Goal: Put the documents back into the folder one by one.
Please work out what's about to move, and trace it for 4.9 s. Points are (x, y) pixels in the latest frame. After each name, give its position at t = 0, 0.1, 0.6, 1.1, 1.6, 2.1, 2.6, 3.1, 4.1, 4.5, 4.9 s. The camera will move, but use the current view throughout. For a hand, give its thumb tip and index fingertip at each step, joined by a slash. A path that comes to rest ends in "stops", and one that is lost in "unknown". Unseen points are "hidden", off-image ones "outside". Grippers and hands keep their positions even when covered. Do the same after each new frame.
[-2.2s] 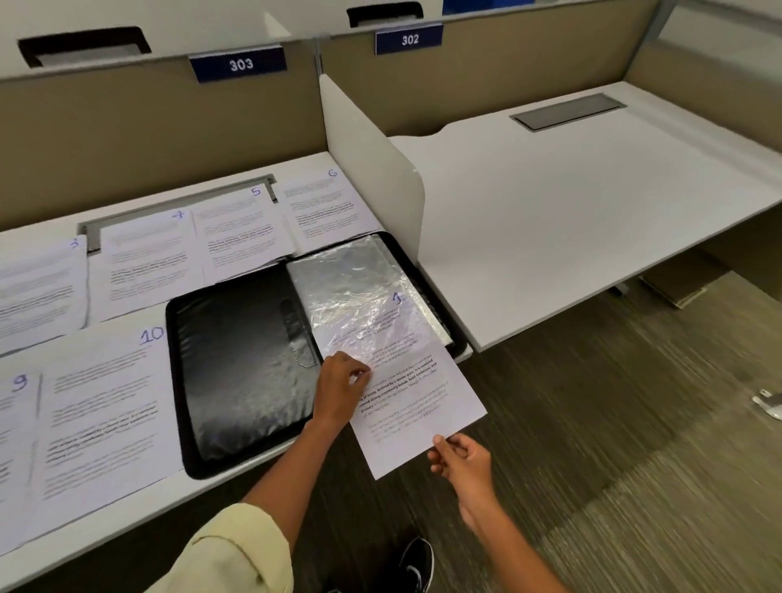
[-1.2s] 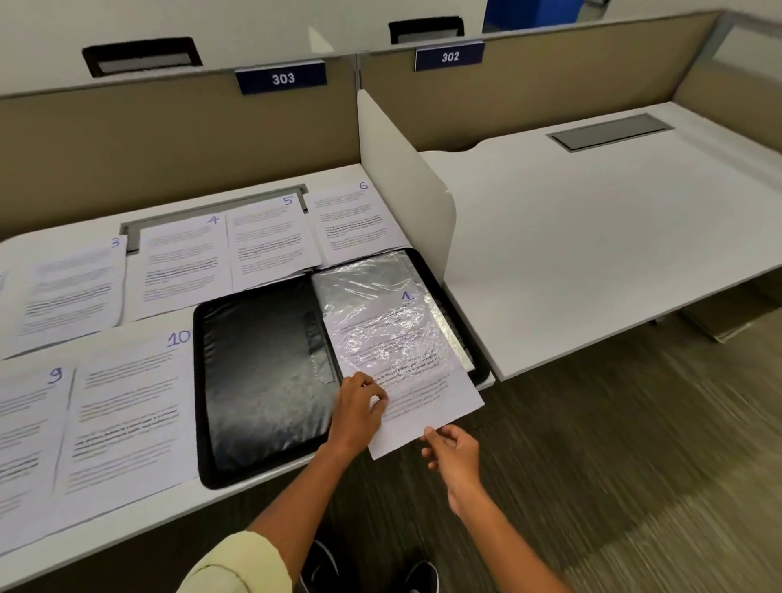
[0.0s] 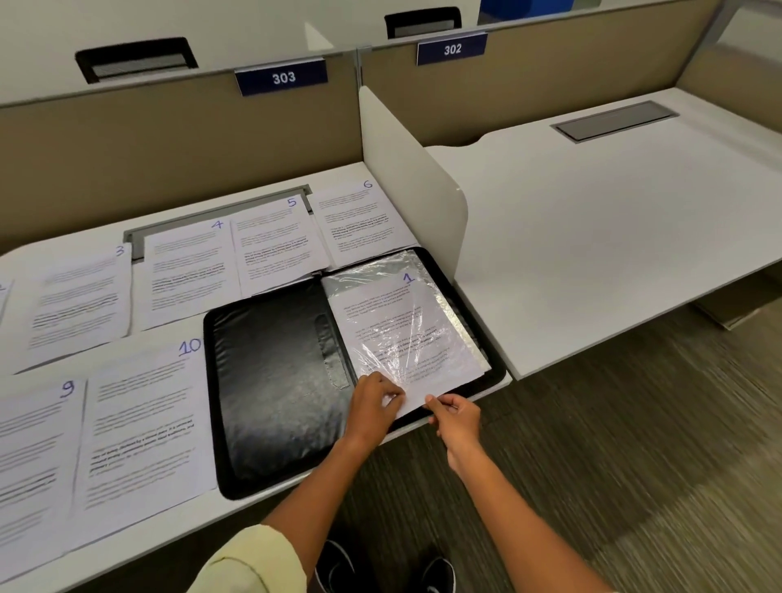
printed sheet numbered 1: (404, 340) (403, 335) (402, 331) (394, 322) (397, 324) (397, 324) (393, 322) (358, 294) (314, 349) (341, 333) (341, 333)
clear plastic sleeve: (402, 330) (403, 331) (403, 330) (400, 328) (401, 331) (404, 333) (398, 329) (358, 306) (321, 355) (351, 335) (351, 335)
left hand: (403, 396)/(405, 395) (403, 397)/(404, 395) (406, 396)/(404, 395) (405, 396)/(404, 395) (394, 402)/(391, 390) (399, 406)/(396, 395) (399, 402)/(398, 398) (338, 334)/(357, 347) (242, 472)/(222, 450) (149, 485)/(131, 460) outside
right hand: (429, 399)/(430, 403) (425, 392)/(426, 397) (431, 381)/(430, 387) (424, 365)/(423, 372) (458, 361)/(463, 367) (469, 351)/(466, 342) (464, 350)/(472, 340) (363, 342)/(373, 329) (301, 435)/(311, 420) (229, 445)/(260, 411) (43, 498)/(102, 417)

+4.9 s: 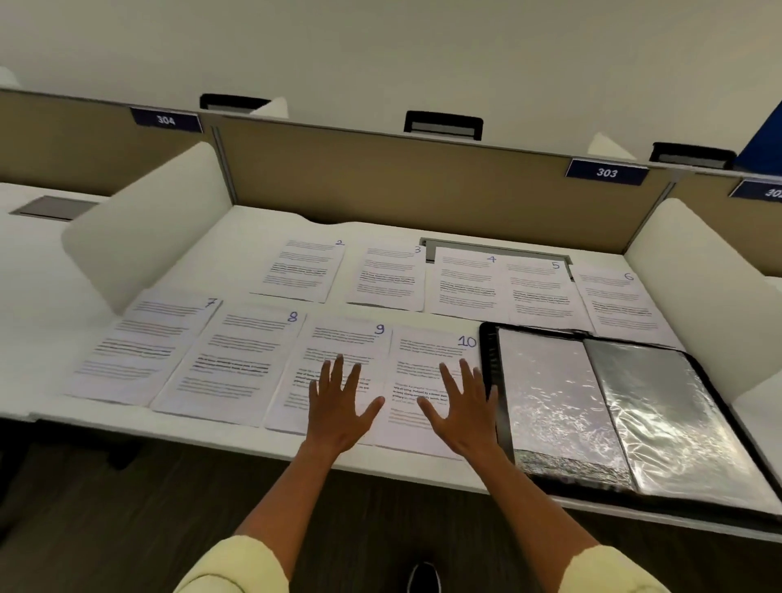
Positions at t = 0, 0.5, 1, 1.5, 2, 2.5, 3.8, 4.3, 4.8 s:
printed sheet numbered 2: (302, 269) (302, 269) (302, 269) (302, 269) (302, 269) (299, 268) (339, 269) (356, 306) (363, 366)
left hand: (382, 398)/(355, 359) (317, 358)/(292, 331) (294, 306)/(273, 291) (286, 282)/(273, 268) (286, 279)/(275, 263) (286, 278)/(276, 263) (302, 271)/(303, 278) (314, 306)/(316, 312) (316, 370)/(319, 373)
right hand: (423, 397)/(444, 362) (344, 340)/(364, 316) (316, 292)/(335, 277) (302, 276)/(324, 261) (316, 260)/(333, 248) (321, 250)/(341, 243) (365, 265)/(369, 267) (392, 304)/(387, 311) (419, 397)/(408, 402)

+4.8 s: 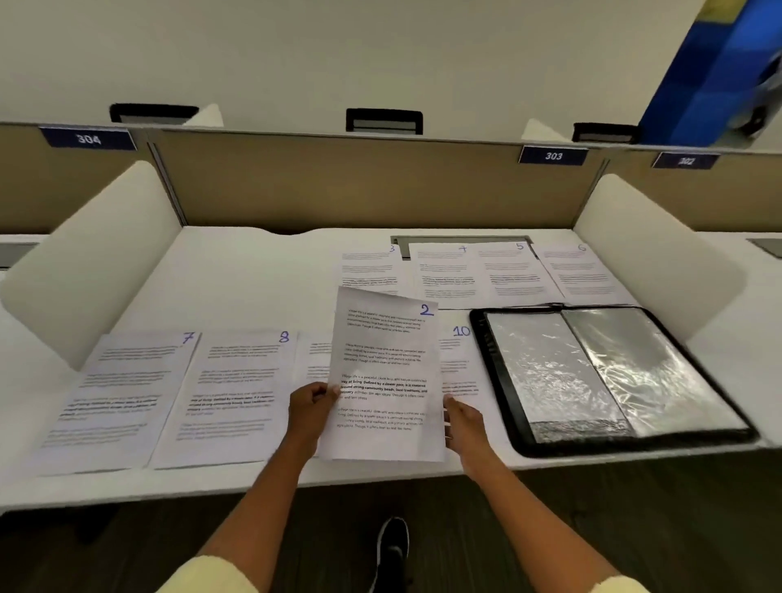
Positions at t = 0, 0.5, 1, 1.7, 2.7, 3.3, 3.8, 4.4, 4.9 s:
printed sheet numbered 2: (384, 375) (491, 409) (621, 426) (752, 476) outside outside (769, 523) (744, 516) (748, 518)
clear plastic sleeve: (648, 369) (648, 369) (648, 369) (581, 353) (574, 359) (579, 361) (586, 358) stops
left hand: (338, 389)/(342, 391) (446, 425)/(449, 426) (591, 453)/(582, 440) (683, 443)/(675, 433) (663, 417)/(666, 424) (673, 413)/(670, 419) (665, 422)/(672, 417) (673, 430)/(676, 429) (668, 427)/(673, 425)
right hand: (446, 396)/(435, 402) (542, 461)/(541, 462) (682, 496)/(680, 490) outside outside outside outside (780, 592)/outside outside

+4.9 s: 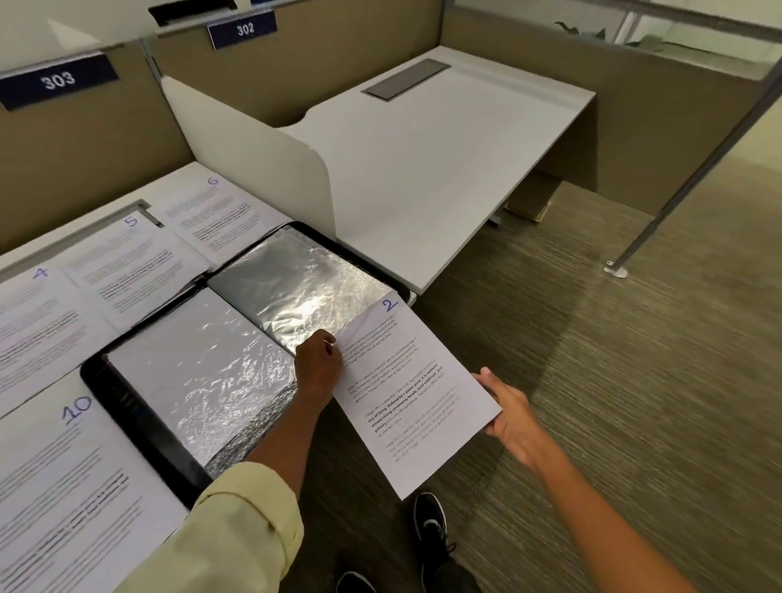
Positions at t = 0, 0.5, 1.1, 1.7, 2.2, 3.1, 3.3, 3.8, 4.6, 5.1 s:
printed sheet numbered 2: (406, 389) (406, 388) (405, 385) (405, 370) (401, 372) (401, 376) (401, 367) (385, 351) (359, 325) (347, 311)
clear plastic sleeve: (299, 291) (310, 284) (322, 275) (323, 276) (317, 279) (312, 283) (311, 283) (317, 285) stops
left hand: (332, 350)/(335, 345) (334, 337)/(331, 327) (353, 300)/(349, 305) (366, 327)/(351, 312) (340, 362)/(330, 345) (338, 346)/(338, 351) (336, 345)/(339, 350) stops
right hand: (478, 375)/(462, 385) (422, 353)/(414, 342) (401, 359)/(393, 320) (405, 316)/(403, 327) (427, 346)/(424, 335) (447, 418)/(446, 415) (448, 408)/(447, 405) (433, 382)/(431, 379) (402, 365)/(401, 366) (387, 353)/(390, 357)

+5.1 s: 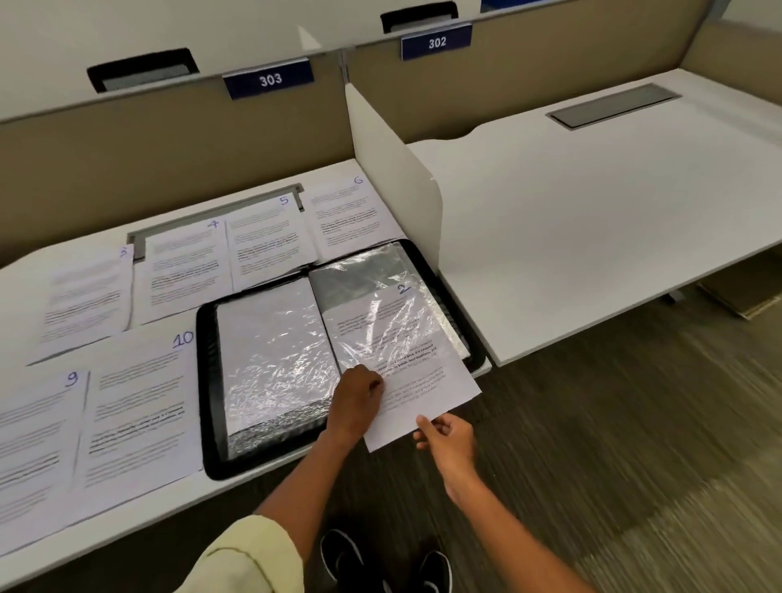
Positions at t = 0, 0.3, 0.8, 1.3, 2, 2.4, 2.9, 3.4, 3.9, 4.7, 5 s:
printed sheet numbered 2: (398, 357) (390, 330) (385, 320) (379, 313) (372, 309) (338, 280) (281, 333) (277, 352) (286, 338) stops
clear plastic sleeve: (385, 318) (387, 320) (388, 321) (385, 319) (378, 318) (339, 293) (284, 343) (280, 360) (290, 342) stops
left hand: (382, 381)/(383, 385) (380, 382)/(382, 386) (378, 382)/(383, 382) (378, 381)/(381, 377) (380, 360)/(376, 371) (331, 292)/(338, 320) (233, 362)/(238, 368) (227, 437)/(228, 448) (203, 452)/(195, 442) (67, 361)/(44, 349) (43, 343)/(27, 334)
right hand: (422, 418)/(423, 424) (404, 386)/(406, 391) (400, 367)/(398, 370) (399, 353)/(395, 362) (428, 328)/(428, 323) (346, 334)/(345, 323) (300, 388)/(296, 365) (321, 426)/(322, 406) (301, 388)/(304, 356) (116, 340)/(141, 301) (71, 320)/(113, 289)

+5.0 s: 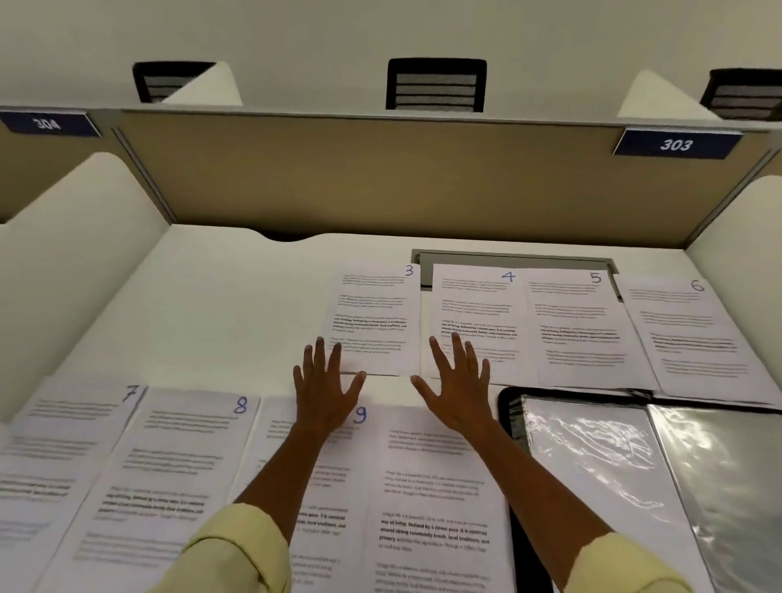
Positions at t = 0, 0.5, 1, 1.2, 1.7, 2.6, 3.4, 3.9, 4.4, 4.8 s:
printed sheet numbered 3: (371, 318) (371, 318) (371, 318) (371, 318) (372, 314) (424, 331) (595, 469) outside outside outside
left hand: (361, 373)/(335, 344) (363, 343)/(343, 318) (362, 345)/(343, 319) (363, 345)/(343, 319) (363, 345)/(343, 320) (377, 346)/(371, 341) (532, 484)/(524, 486) outside outside outside
right hand: (417, 375)/(437, 337) (395, 337)/(413, 310) (390, 308)/(406, 287) (390, 295)/(408, 280) (395, 282)/(414, 265) (458, 317)/(463, 316) (657, 502)/(645, 504) outside outside outside

